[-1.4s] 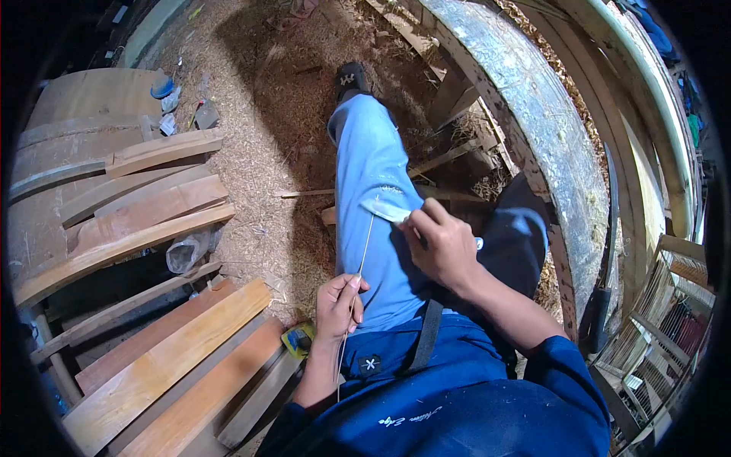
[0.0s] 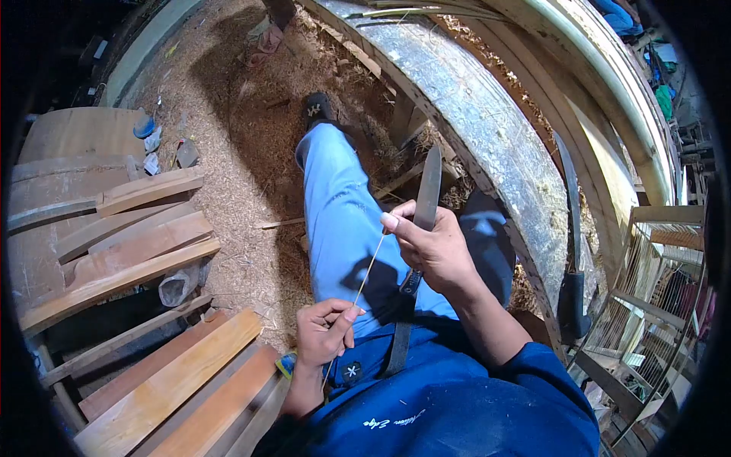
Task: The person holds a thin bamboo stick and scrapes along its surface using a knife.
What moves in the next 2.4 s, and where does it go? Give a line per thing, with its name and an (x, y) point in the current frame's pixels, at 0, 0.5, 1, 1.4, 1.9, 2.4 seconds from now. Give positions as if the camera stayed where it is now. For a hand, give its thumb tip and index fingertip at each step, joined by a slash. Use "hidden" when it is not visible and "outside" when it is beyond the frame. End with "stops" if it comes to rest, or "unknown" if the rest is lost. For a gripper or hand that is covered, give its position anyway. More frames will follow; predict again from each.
thin bamboo stick: (355, 302) (376, 283) (457, 237) (455, 222) (530, 186) (532, 187)
small knife with pointed steel blade: (423, 219) (457, 207) (561, 190) (581, 190) (517, 238) (511, 242)
left hand: (354, 307)/(360, 314) (363, 309)/(367, 301) (402, 283)/(407, 279) (425, 260)/(432, 256) (486, 235)/(487, 237) (488, 231)/(488, 234)
right hand: (387, 217)/(387, 229) (420, 198)/(416, 197) (540, 167)/(533, 168) (584, 165)/(561, 155) (516, 253)/(524, 243) (513, 254)/(519, 247)

